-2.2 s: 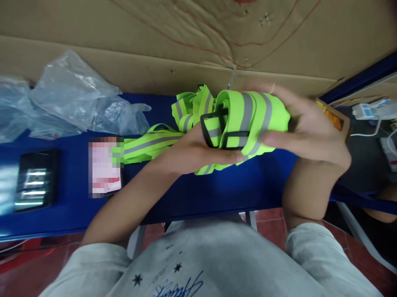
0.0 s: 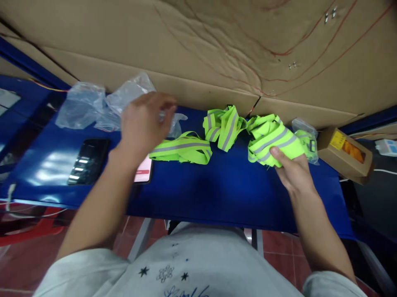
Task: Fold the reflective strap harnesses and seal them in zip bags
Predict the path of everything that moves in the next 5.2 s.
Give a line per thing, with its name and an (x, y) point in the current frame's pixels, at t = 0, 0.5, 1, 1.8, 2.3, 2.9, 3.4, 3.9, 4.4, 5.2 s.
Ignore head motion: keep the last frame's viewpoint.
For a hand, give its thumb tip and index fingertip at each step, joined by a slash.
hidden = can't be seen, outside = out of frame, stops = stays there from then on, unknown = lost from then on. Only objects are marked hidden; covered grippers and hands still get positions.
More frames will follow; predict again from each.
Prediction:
neon reflective strap harness: (274, 144) (261, 159) (258, 160) (281, 199) (251, 191) (252, 182) (252, 181) (250, 182) (253, 186) (239, 174)
clear zip bag: (132, 91) (131, 96) (163, 120) (248, 186) (210, 197) (212, 199) (208, 200) (220, 199) (210, 205) (209, 193)
left hand: (183, 115)/(178, 102) (146, 118)/(136, 112) unknown
right hand: (270, 148)/(273, 132) (260, 164)/(265, 149) (256, 165)/(262, 152) (274, 207)/(278, 183) (250, 194)/(248, 177) (250, 183)/(252, 171) (253, 181)/(252, 170) (248, 192)/(247, 174) (248, 190)/(251, 179) (237, 179)/(236, 164)

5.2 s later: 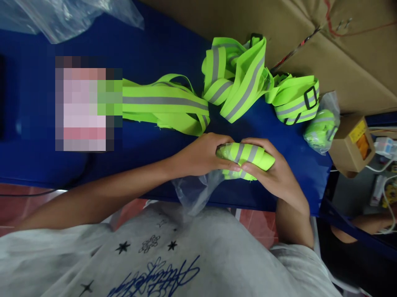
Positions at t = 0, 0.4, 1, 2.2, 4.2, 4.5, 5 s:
neon reflective strap harness: (244, 160) (241, 168) (232, 165) (241, 169) (237, 192) (229, 174) (242, 163)
clear zip bag: (202, 183) (199, 185) (201, 186) (236, 162) (240, 185) (232, 167) (244, 156)
left hand: (244, 168)/(234, 156) (247, 174)/(233, 163) (248, 172)/(233, 169) (242, 176)/(276, 153) (265, 174)/(274, 170) (240, 135)/(243, 143) (236, 136)/(232, 119)
right hand: (240, 166)/(242, 145) (237, 166)/(240, 159) (239, 148)/(249, 158) (245, 176)/(236, 184) (264, 167)/(269, 153) (258, 152)/(255, 149) (268, 149)/(268, 151)

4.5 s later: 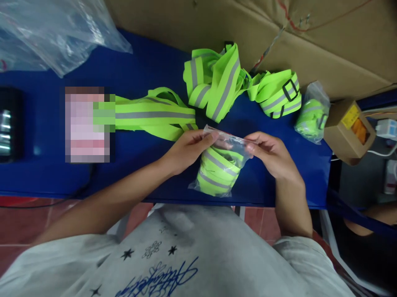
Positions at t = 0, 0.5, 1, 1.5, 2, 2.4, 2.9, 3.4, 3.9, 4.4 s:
neon reflective strap harness: (219, 171) (231, 157) (214, 176) (209, 177) (208, 171) (211, 162) (211, 162) (213, 164) stops
clear zip bag: (221, 163) (232, 150) (222, 170) (219, 173) (216, 164) (216, 154) (215, 152) (217, 155) (217, 156) (216, 158)
left hand: (222, 132)/(230, 140) (219, 133)/(215, 119) (229, 155)/(230, 162) (232, 160)/(233, 162) (224, 147)/(219, 152) (216, 125)/(219, 140) (211, 122)/(217, 135) (215, 125)/(219, 140) (219, 129)/(220, 142) (219, 133)/(216, 139)
right hand: (243, 146)/(242, 145) (253, 143)/(255, 145) (243, 157)/(239, 150) (238, 153)/(236, 155) (238, 156)/(233, 157) (237, 160)/(241, 163) (239, 157)/(242, 157) (238, 153)/(239, 156) (236, 153)/(237, 154) (232, 154)/(233, 155)

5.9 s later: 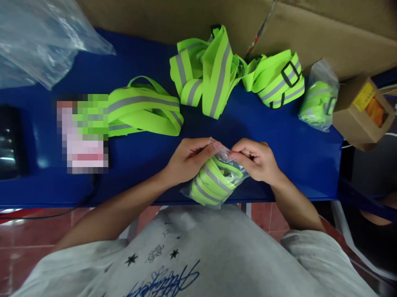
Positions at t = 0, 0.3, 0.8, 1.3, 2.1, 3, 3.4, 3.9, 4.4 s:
neon reflective strap harness: (213, 181) (212, 176) hidden hidden (315, 93) stops
clear zip bag: (215, 175) (215, 168) hidden hidden (318, 86) stops
clear zip bag: (56, 37) (56, 37) (56, 37) (42, 29) (60, 12) (83, 63) stops
neon reflective strap harness: (135, 109) (135, 109) (135, 109) (135, 109) (135, 109) (171, 151) (209, 170) (209, 179) (248, 181)
left hand: (227, 146)/(227, 157) (202, 132)/(216, 147) (64, 157)/(83, 134) outside outside (125, 170)/(114, 148) (196, 162)/(202, 141) (195, 163)/(204, 150) (194, 166)/(211, 156)
right hand: (226, 159)/(230, 159) (238, 170)/(226, 146) unknown

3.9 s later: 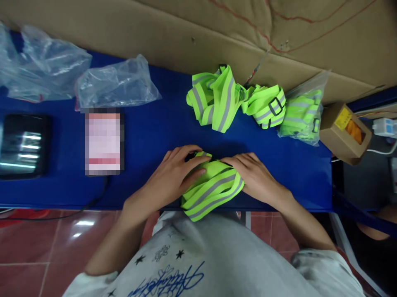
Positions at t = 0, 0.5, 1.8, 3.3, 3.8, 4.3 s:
neon reflective strap harness: (212, 186) (248, 189) (236, 156) (238, 169) (231, 166) (240, 164)
left hand: (202, 169)/(210, 158) (200, 172)/(215, 164) (179, 163)/(174, 123) (217, 187)/(237, 164) (220, 141)/(214, 130) (227, 158)/(228, 139)
right hand: (232, 173)/(222, 160) (267, 180)/(260, 188) (274, 176)/(269, 159) (237, 147)/(239, 144) (225, 145)/(224, 127) (235, 145)/(219, 121)

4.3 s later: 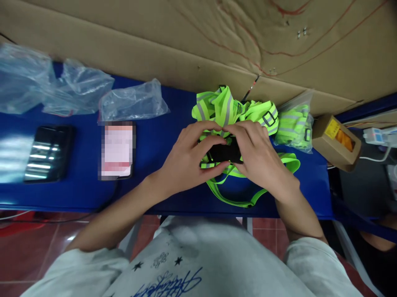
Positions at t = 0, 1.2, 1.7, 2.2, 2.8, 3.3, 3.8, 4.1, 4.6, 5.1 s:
neon reflective strap harness: (239, 169) (199, 150) (206, 154) (217, 161) (226, 162) (227, 162) (233, 169) (236, 186) (227, 180) (224, 178)
right hand: (233, 151)/(219, 132) outside unknown

